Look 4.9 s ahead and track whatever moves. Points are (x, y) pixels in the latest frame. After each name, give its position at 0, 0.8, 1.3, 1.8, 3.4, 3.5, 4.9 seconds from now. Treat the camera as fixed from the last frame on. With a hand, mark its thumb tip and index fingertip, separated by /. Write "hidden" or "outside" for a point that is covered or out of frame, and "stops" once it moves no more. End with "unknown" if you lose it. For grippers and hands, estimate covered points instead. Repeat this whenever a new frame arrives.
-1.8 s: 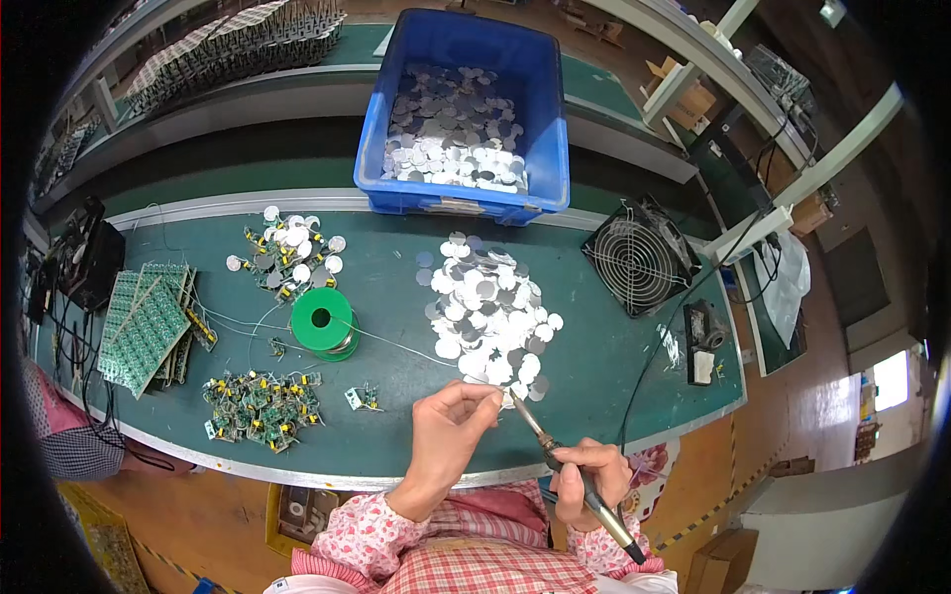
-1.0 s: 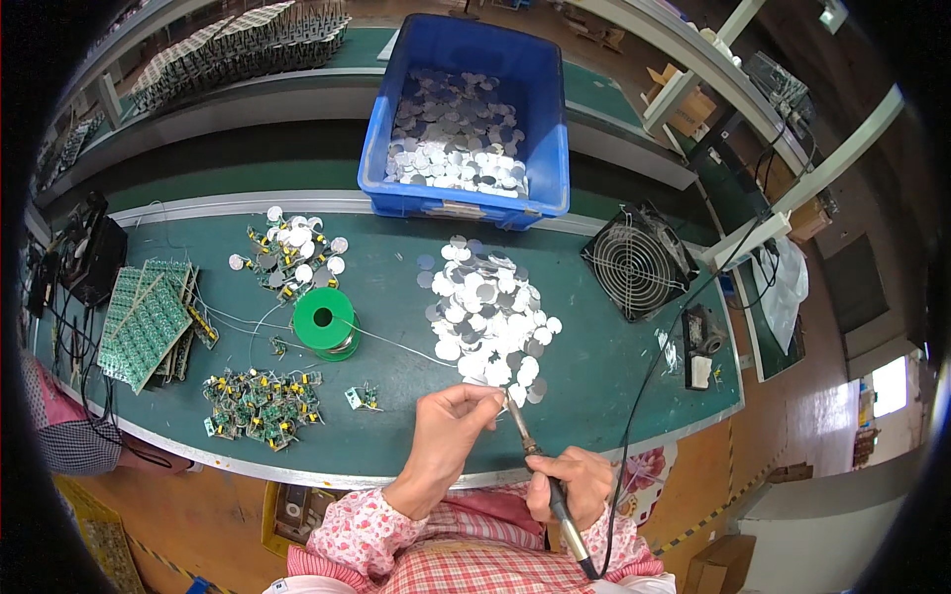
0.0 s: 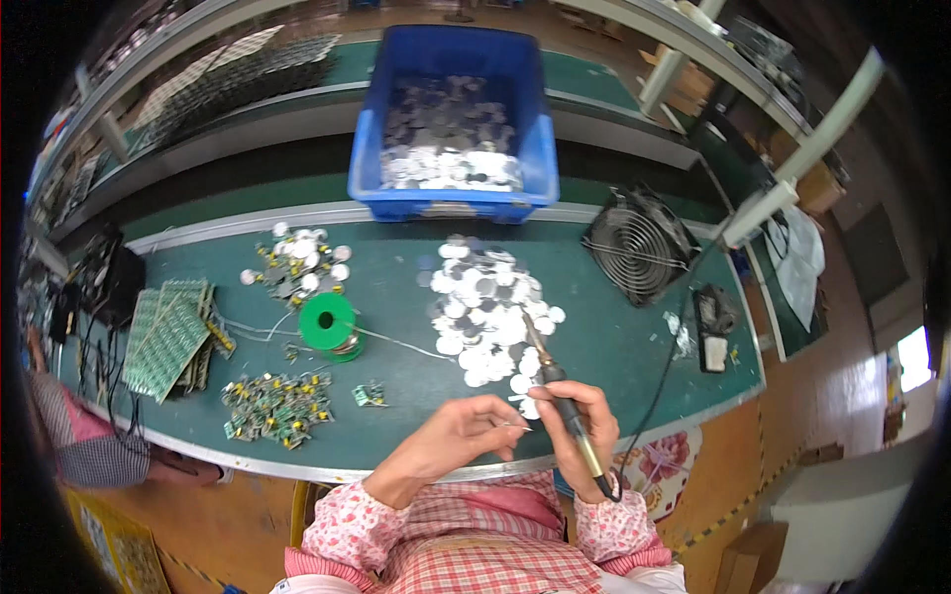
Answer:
soldering iron: (565, 401) (573, 408) (563, 405) (555, 403) (584, 466) (584, 466) (537, 441)
small circuit board with white disc: (522, 413) (520, 420) (513, 421) (510, 419) (491, 395) (490, 395) hidden
small green circuit board: (376, 394) (376, 394) (376, 394) (376, 394) (376, 394) (376, 394) (468, 438)
left hand: (519, 429)/(521, 426) (526, 423)/(518, 416) (521, 423)/(520, 421) (516, 423)/(515, 419) (500, 389)/(507, 388) (499, 389)/(506, 388) (458, 438)/(464, 425)
right hand: (541, 404)/(553, 384) (547, 409)/(556, 391) (541, 411)/(545, 390) (535, 407)/(539, 389) (580, 462)/(583, 448) (579, 462)/(581, 447) (493, 438)/(511, 416)

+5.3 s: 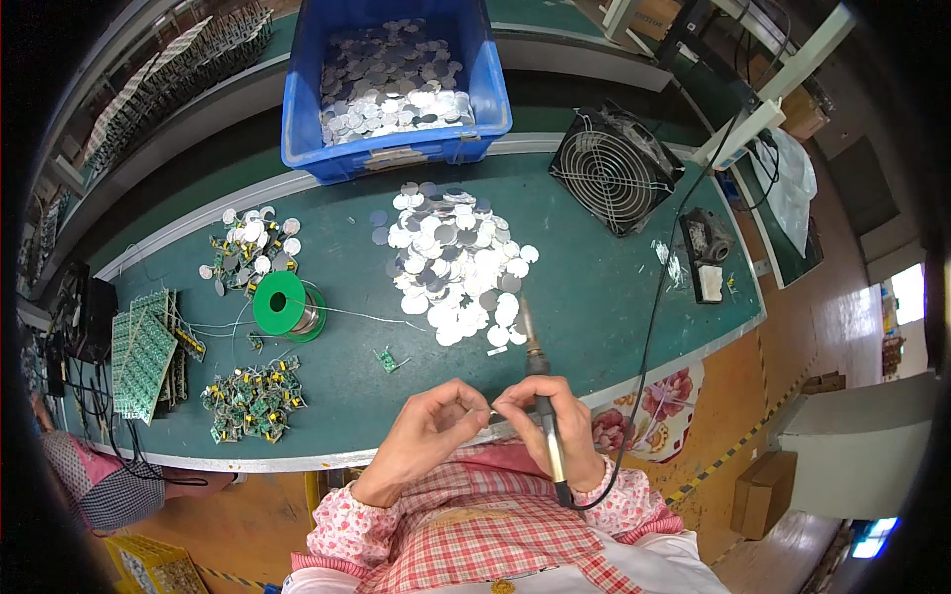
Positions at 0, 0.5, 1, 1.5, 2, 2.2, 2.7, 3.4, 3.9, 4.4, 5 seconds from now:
soldering iron: (544, 404) (550, 401) (532, 316) (561, 332) (537, 319) (520, 337) (569, 341) (587, 349) (631, 336) (571, 362) (560, 377)
small green circuit board: (484, 413) (480, 405) (457, 385) (476, 379) (472, 382) (468, 385) (469, 388) hidden hidden (483, 396) (489, 397)
white round disc: hidden hidden hidden hidden hidden hidden (540, 336) (556, 344) (601, 329) (526, 369) (514, 384)
left hand: (481, 413)/(484, 406) (490, 394)/(489, 392) (463, 373)/(464, 372) (483, 368)/(482, 365) (480, 372)/(475, 367) (475, 376)/(471, 370) (475, 378)/(472, 374) (536, 423)/(540, 408) (568, 411)/(578, 394) (484, 383)/(482, 377) (498, 390)/(499, 379)
right hand: (505, 402)/(521, 383) (505, 409)/(525, 391) (512, 321)/(515, 307) (524, 335)/(538, 316) (509, 319)/(518, 302) (509, 342)/(508, 330) (534, 343)/(549, 328) (562, 343)/(571, 329) (605, 330)/(611, 317) (534, 362)/(543, 346) (520, 380)/(525, 368)

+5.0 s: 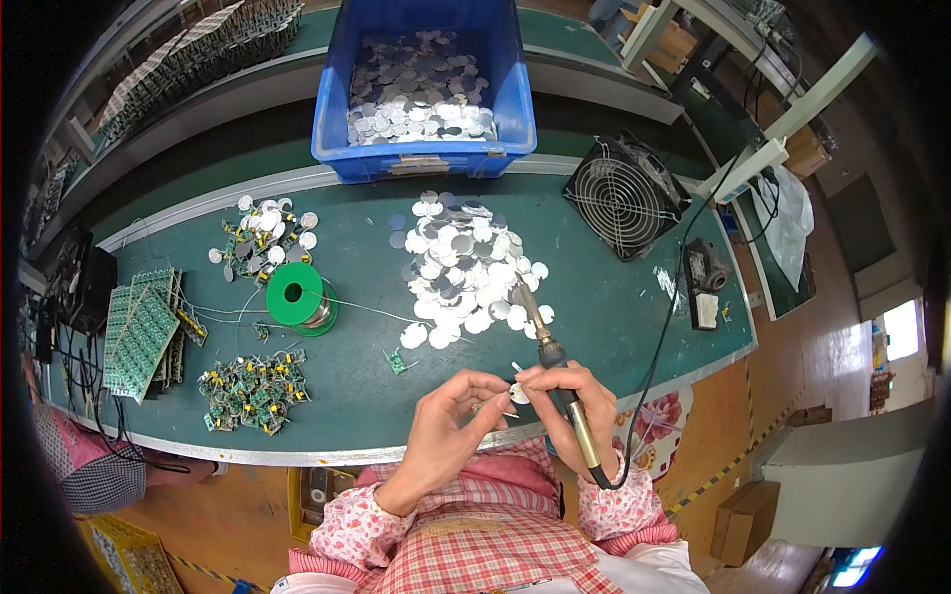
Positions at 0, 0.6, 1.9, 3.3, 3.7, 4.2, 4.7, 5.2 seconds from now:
soldering iron: (565, 388) (562, 389) (577, 432) (550, 372) (544, 373) (540, 374) (541, 378) (551, 373)
small green circuit board: (493, 404) (495, 399) (471, 362) (489, 377) (488, 389) (467, 388) (484, 380) (475, 382)
white round disc: (520, 392) (517, 390) (491, 349) (507, 362) (504, 374) (501, 379) (503, 361) (507, 365)
left hand: (503, 398)/(503, 388) (503, 392)/(509, 382) (475, 349)/(480, 347) (489, 367)/(493, 362) (500, 404)/(502, 398) (488, 391)/(480, 391) (494, 380)/(497, 383) (501, 382)/(497, 380)
right hand: (525, 389)/(533, 377) (529, 387)/(536, 378) (567, 419)/(565, 401) (516, 368)/(528, 341) (518, 374)/(520, 350) (513, 376)/(515, 355) (519, 385)/(518, 369) (518, 371)/(528, 351)

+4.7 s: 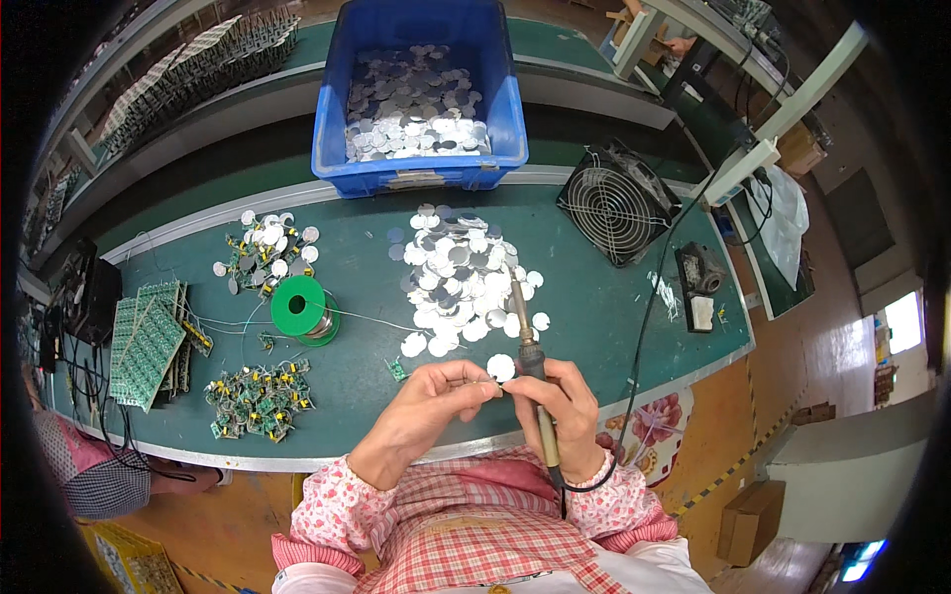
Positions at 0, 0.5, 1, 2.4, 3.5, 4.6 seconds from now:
soldering iron: (538, 383) (547, 378) (543, 370) (569, 369) (559, 434) (594, 402)
small green circuit board: (483, 386) (474, 388) (475, 382) (454, 366) (447, 361) hidden
white round disc: (501, 367) (505, 371) (504, 365) (482, 345) (476, 343) hidden
left hand: (492, 386)/(495, 389) (499, 388)/(496, 386) (495, 381)/(492, 376) (478, 358)/(480, 355) (469, 356)/(472, 355) (387, 373)/(380, 355)
right hand: (517, 390)/(515, 375) (516, 377)/(525, 357) (514, 371)/(521, 352) (546, 370)/(546, 354) (562, 433)/(548, 409) (595, 392)/(580, 367)

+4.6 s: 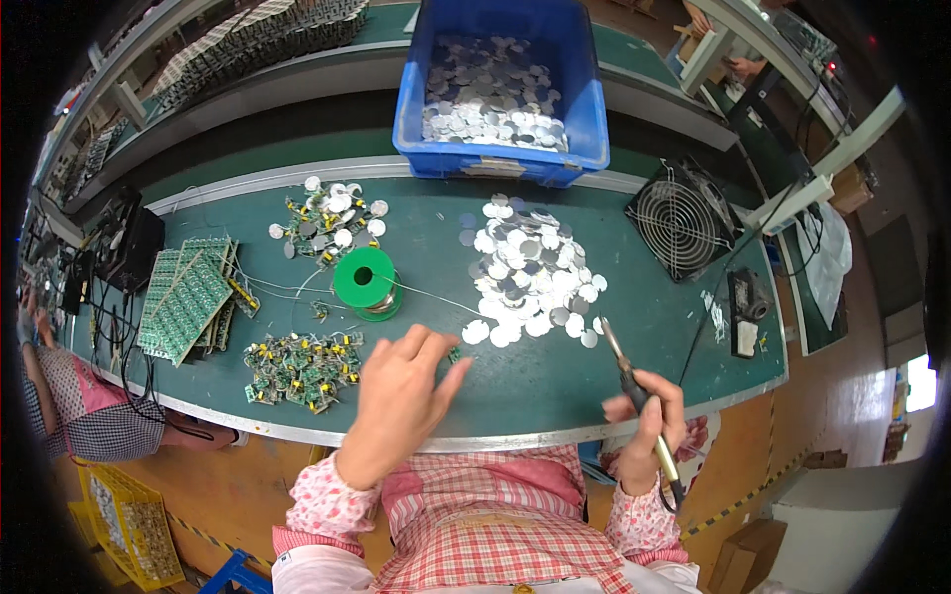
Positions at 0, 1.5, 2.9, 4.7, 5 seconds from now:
soldering iron: (645, 408) (599, 410) (595, 332) (627, 379) (630, 427)
small green circuit board: (453, 353) (548, 405) (517, 380) (531, 376) (524, 356)
white round disc: hidden hidden hidden (553, 364) (546, 344)
left hand: (448, 355)/(445, 336) (547, 409)/(548, 393) (527, 372)/(526, 368) (539, 367)/(542, 361) (530, 345)/(531, 341)
right hand: (649, 398)/(636, 373) (565, 409)/(579, 398) (561, 327)/(577, 308) (592, 380)/(606, 356) (619, 419)/(619, 402)

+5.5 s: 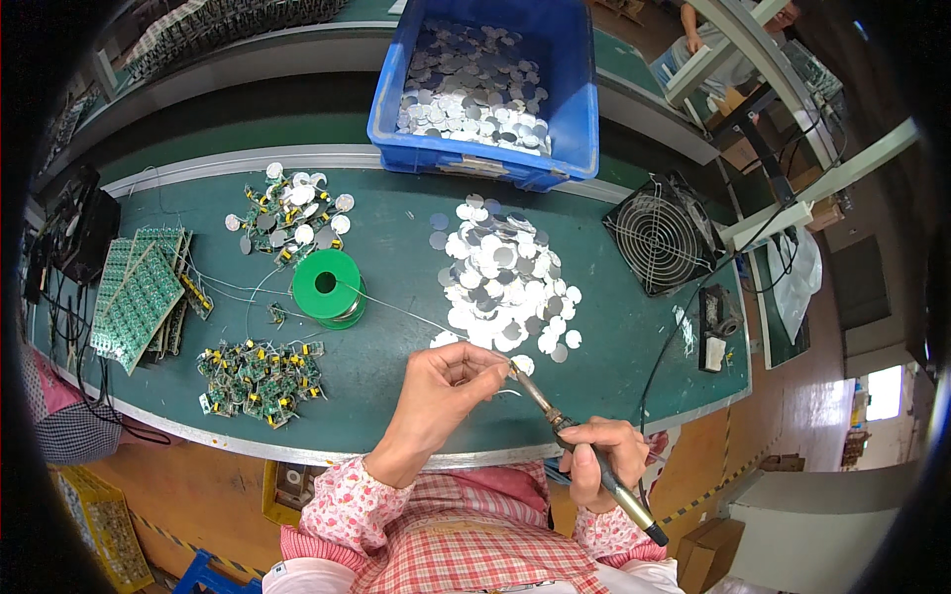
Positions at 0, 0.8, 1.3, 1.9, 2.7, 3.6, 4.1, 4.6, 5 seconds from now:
soldering iron: (585, 450) (572, 391) (577, 406) (580, 400) (572, 383) (605, 392) (596, 452) (592, 450) (588, 451)
small green circuit board: (495, 379) (496, 401) (509, 428) (497, 410) (489, 398) (472, 379) stops
white round disc: (522, 365) (523, 380) (531, 408) (539, 401) (531, 384) (512, 358) stops
left hand: (503, 368)/(504, 362) (505, 382)/(508, 374) (526, 440)/(524, 435) (524, 414)/(517, 409) (517, 397)/(517, 391) (504, 376)/(505, 370) (505, 367)/(505, 363) unknown
right hand: (577, 445)/(574, 427) (542, 396)/(563, 366) (543, 406)/(562, 379) (551, 400)/(566, 375) (541, 386)/(558, 356) (575, 385)/(592, 363) (590, 443)/(597, 431) (578, 443)/(591, 428) (576, 445)/(586, 431)

